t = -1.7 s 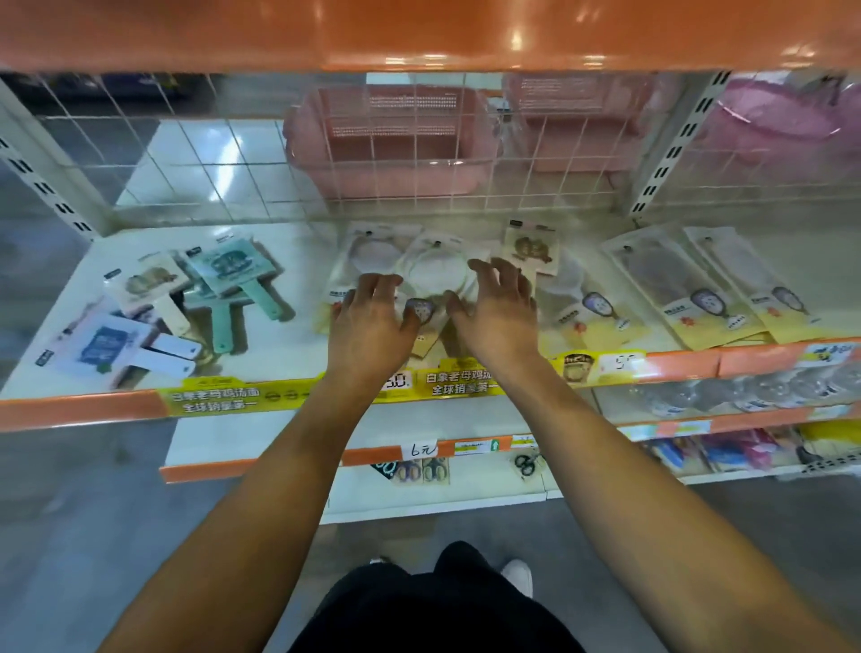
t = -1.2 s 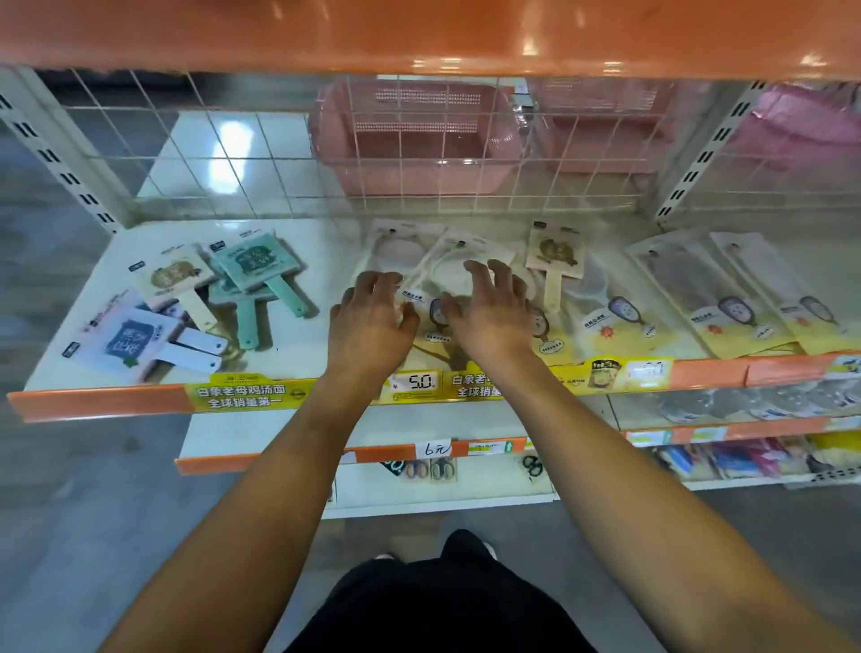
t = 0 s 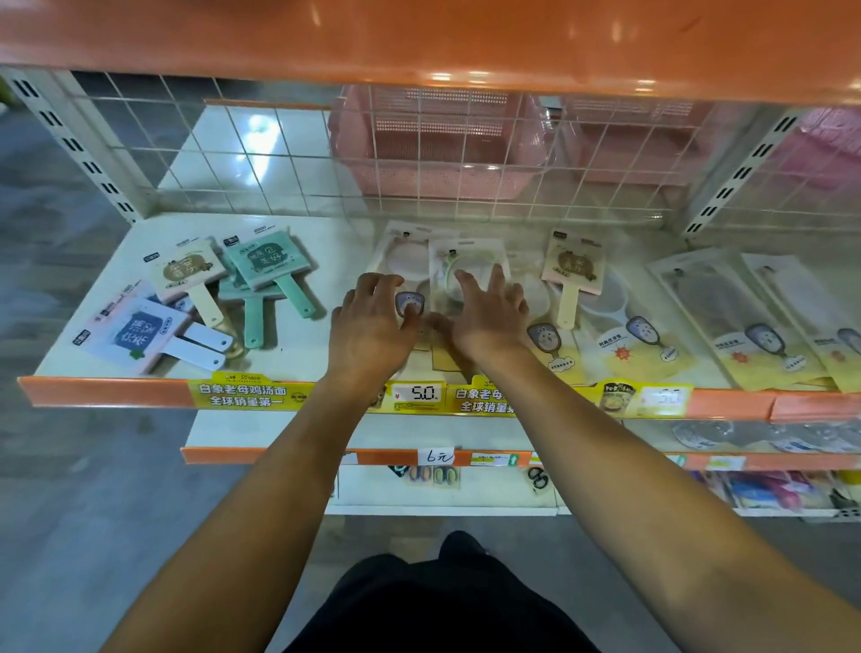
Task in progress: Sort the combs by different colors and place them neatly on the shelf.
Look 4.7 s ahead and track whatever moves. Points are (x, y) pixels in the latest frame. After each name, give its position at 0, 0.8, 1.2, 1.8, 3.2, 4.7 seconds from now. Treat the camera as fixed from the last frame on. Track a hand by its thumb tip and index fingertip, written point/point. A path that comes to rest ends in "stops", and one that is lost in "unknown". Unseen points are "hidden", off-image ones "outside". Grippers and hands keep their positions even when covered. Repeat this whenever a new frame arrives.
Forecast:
packaged green round hand mirror: (468, 294) (463, 292) (461, 292) (537, 299) (773, 309) (772, 322)
left hand: (414, 305)/(397, 282) (397, 302)/(386, 277) (398, 306)/(389, 280) (471, 311)/(465, 281) (729, 314)/(714, 286) (643, 320)/(618, 295)
right hand: (428, 308)/(458, 276) (448, 305)/(449, 282) (447, 309)/(448, 282) (519, 321)/(526, 295) (756, 319)/(768, 296) (672, 295)/(686, 260)

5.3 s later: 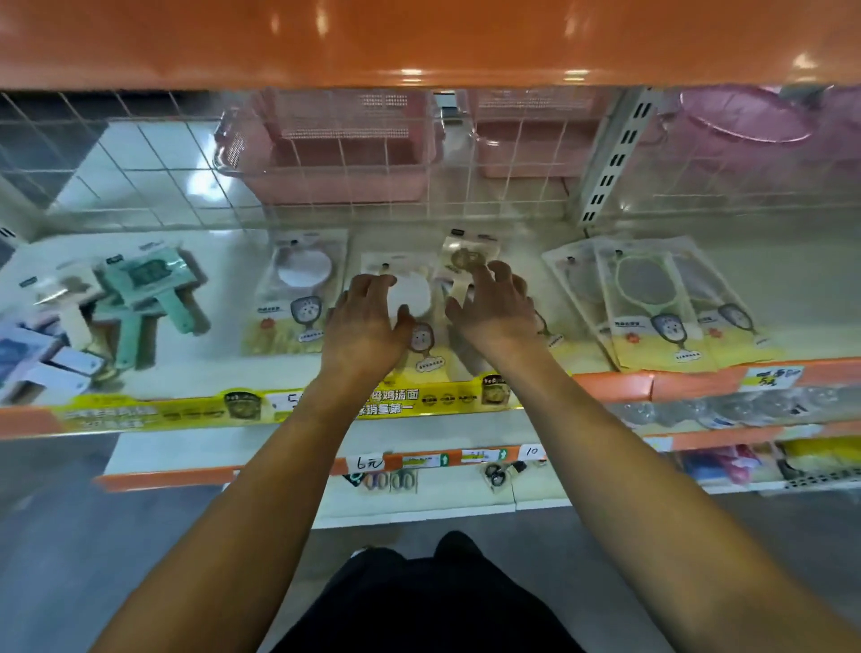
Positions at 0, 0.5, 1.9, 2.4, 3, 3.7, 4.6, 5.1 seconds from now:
cream square hand mirror: (465, 263) (465, 263) (462, 265) (461, 276) (431, 301) (139, 317) (72, 310) (87, 312)
left hand: (403, 311)/(389, 286) (381, 306)/(374, 276) (390, 287)/(381, 267) (403, 294)/(391, 269) (385, 329)/(367, 302) (74, 366)/(55, 342) outside outside
right hand: (450, 298)/(470, 263) (431, 305)/(457, 274) (444, 288)/(450, 274) (429, 298)/(454, 284) (419, 333)/(428, 303) (120, 359)/(135, 320) (40, 342)/(68, 312) (58, 350)/(87, 307)

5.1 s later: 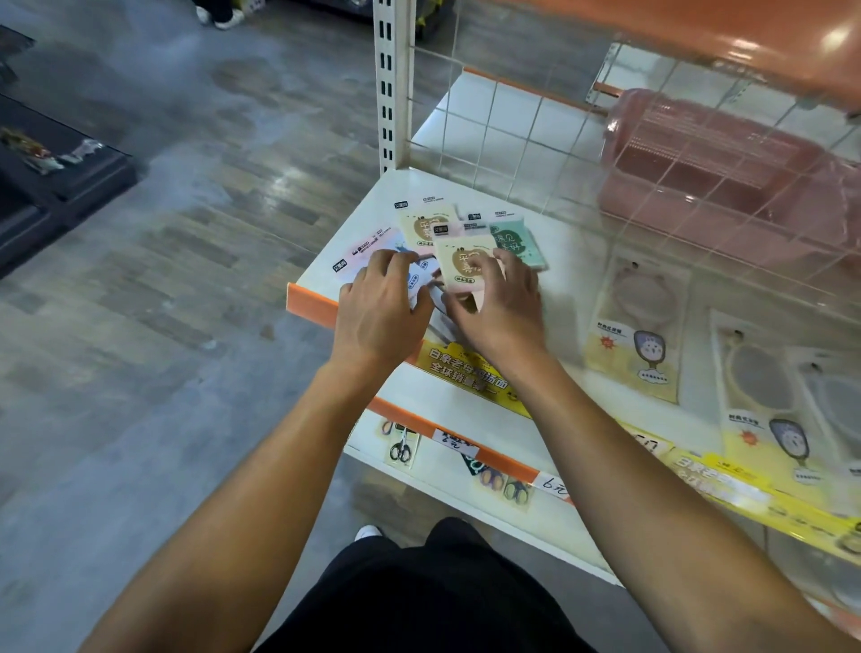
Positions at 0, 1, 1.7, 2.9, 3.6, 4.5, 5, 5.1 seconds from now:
packaged pale blue round hand mirror: (841, 424) (841, 424) (841, 424) (824, 426) (810, 416) (799, 413) (829, 398) (845, 400)
left hand: (424, 284)/(410, 255) (639, 360)/(630, 321) (816, 438)/(803, 393) (827, 444)/(816, 400) (835, 434)/(820, 394) (816, 423)/(793, 389) (811, 410)/(798, 377) (823, 412)/(815, 379)
right hand: (447, 294)/(473, 263) (661, 371)/(687, 344) (838, 451)/outside (834, 433)/outside (829, 432)/(837, 414) (817, 427)/(817, 411) (847, 421)/(848, 406) (855, 423)/outside

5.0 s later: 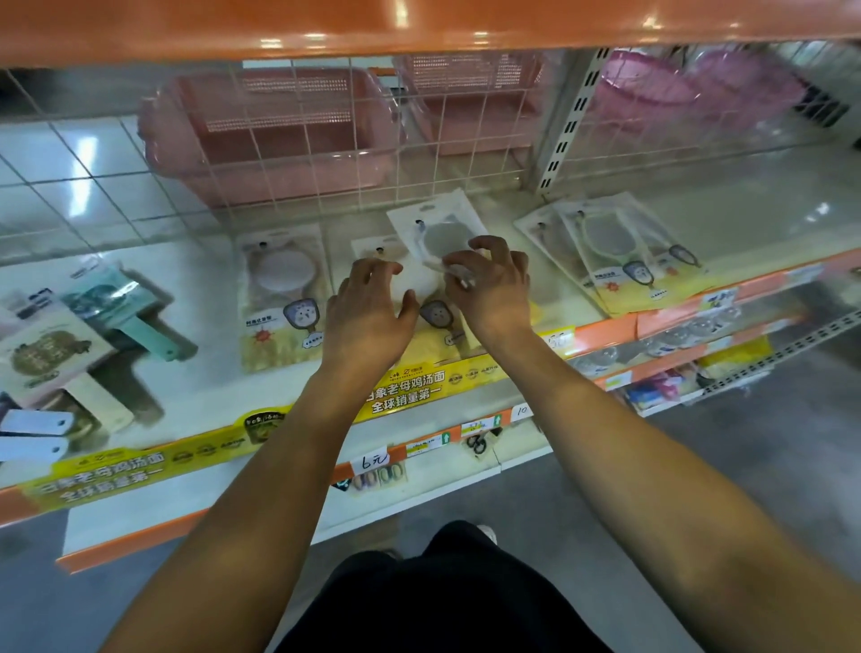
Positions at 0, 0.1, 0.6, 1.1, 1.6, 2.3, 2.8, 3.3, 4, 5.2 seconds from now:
packaged pale blue round hand mirror: (457, 263) (466, 258) (546, 250) (588, 241) (584, 248) (592, 253) (585, 252) stops
packaged yellow round hand mirror: (416, 296) (416, 296) (416, 296) (416, 296) (416, 296) (416, 296) (416, 296) (416, 296) (416, 296) (392, 280)
left hand: (409, 293)/(396, 271) (420, 288)/(407, 265) (521, 272)/(508, 245) (588, 253)/(567, 231) (563, 256)/(543, 236) (562, 261)/(539, 240) (516, 284)/(489, 263) (434, 302)/(406, 279) (366, 314)/(344, 291) (332, 304)/(314, 278)
right hand: (453, 280)/(450, 267) (457, 278)/(458, 261) (544, 261)/(547, 248) (591, 253)/(593, 236) (568, 268)/(573, 241) (567, 257)/(574, 231) (518, 265)/(516, 236) (445, 288)/(447, 255) (375, 307)/(397, 263) (376, 300)/(378, 272)

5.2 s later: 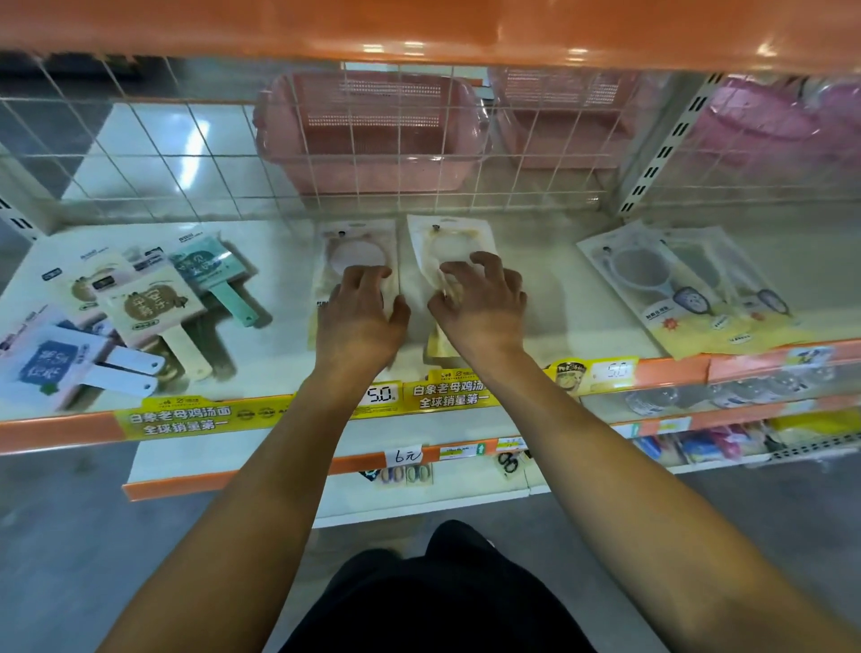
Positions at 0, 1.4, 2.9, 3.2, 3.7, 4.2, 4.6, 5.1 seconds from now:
packaged yellow round hand mirror: (457, 283) (724, 278) (718, 282) stops
left hand: (399, 298)/(386, 270) (698, 299)/(682, 271) (631, 298)/(608, 273) (534, 314)/(508, 289) (349, 357)/(321, 332) (294, 346)/(267, 324) (289, 326)/(264, 303) (270, 301)/(253, 279)
right hand: (440, 299)/(445, 274) (723, 292)/(732, 271) (642, 283)/(651, 254) (546, 297)/(549, 263) (372, 344)/(379, 302) (330, 328)/(346, 286) (326, 315)/(347, 277) (307, 302)/(328, 272)

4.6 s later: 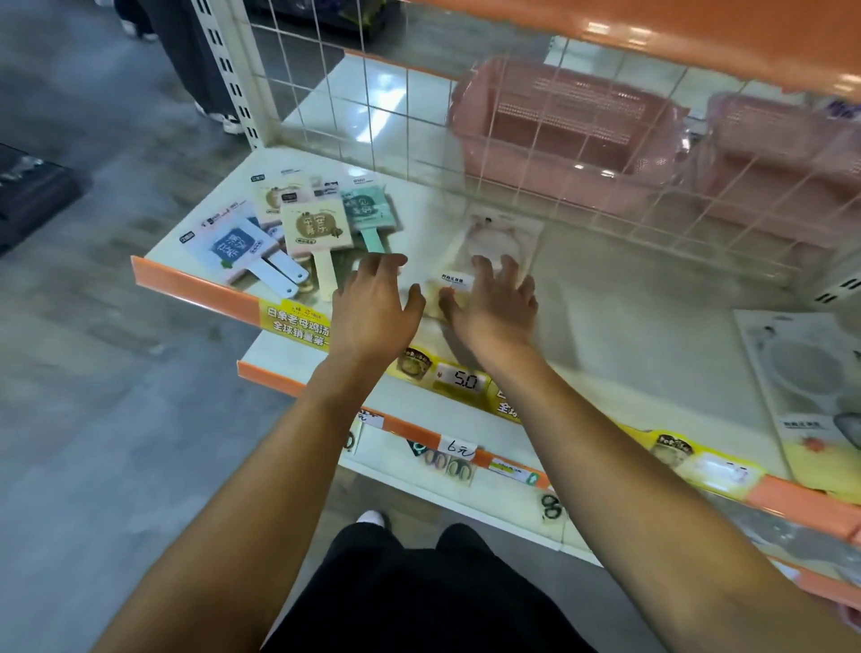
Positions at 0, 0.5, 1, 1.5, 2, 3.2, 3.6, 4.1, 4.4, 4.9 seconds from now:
packaged pink round hand mirror: (487, 267) (486, 260) (478, 262) (554, 276) (732, 330) (811, 388) (819, 392) (819, 392) (819, 392) hidden
left hand: (414, 285)/(401, 257) (407, 257)/(400, 234) (420, 252)/(418, 226) (502, 278)/(505, 251) (681, 343)/(683, 312) (775, 374)/(769, 341) (700, 357)/(690, 322) (518, 328)/(502, 287) (378, 313)/(363, 279) (254, 290)/(236, 252)
right hand: (447, 288)/(478, 261) (435, 270)/(464, 250) (454, 276)/(461, 255) (539, 298)/(551, 265) (715, 369)/(737, 331) (770, 403)/(841, 378) (736, 358)/(768, 327) (550, 321)/(570, 280) (414, 307)/(435, 264) (288, 279)/(309, 240)

